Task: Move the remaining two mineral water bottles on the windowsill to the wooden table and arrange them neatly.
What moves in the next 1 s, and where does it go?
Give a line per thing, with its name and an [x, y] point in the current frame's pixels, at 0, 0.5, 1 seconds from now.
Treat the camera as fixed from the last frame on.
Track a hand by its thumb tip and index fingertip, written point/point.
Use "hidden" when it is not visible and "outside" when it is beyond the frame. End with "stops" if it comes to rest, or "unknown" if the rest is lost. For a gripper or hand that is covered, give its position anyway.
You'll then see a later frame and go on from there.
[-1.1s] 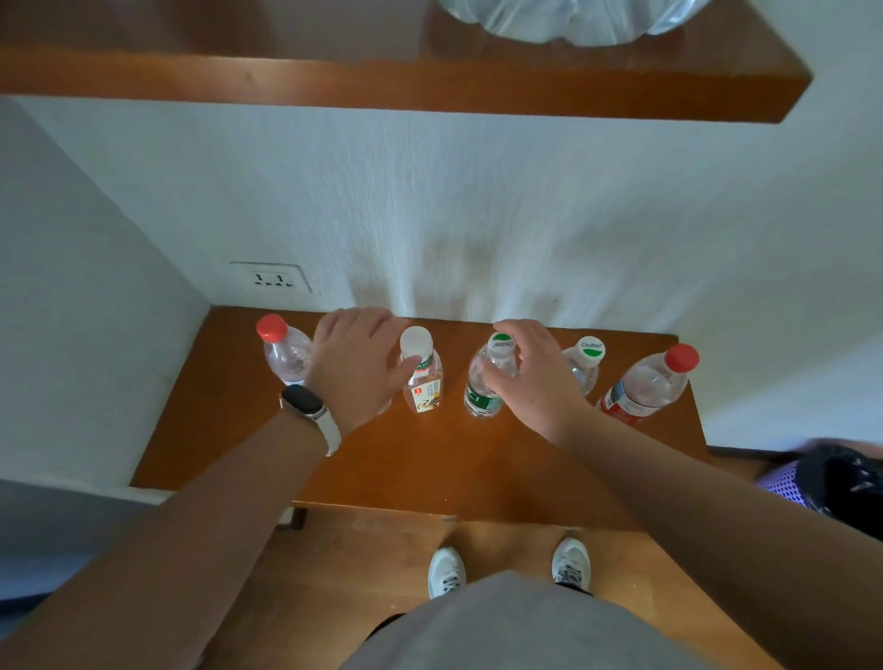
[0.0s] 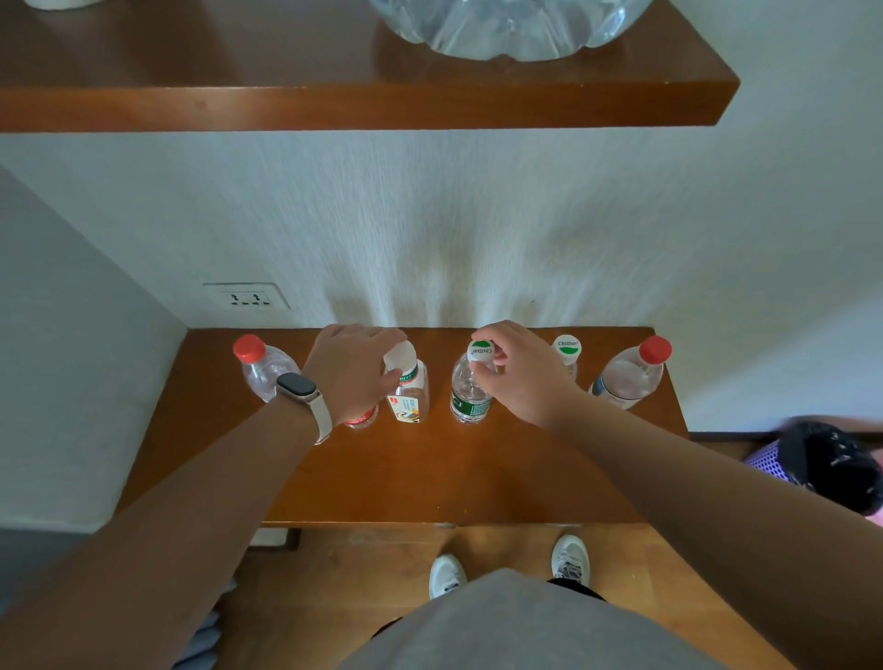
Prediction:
left hand: [402, 368]/[400, 338] [407, 371]/[398, 336] [392, 329]/[385, 291]
right hand: [475, 363]/[473, 339] [473, 363]/[474, 337] [491, 316]/[487, 286]

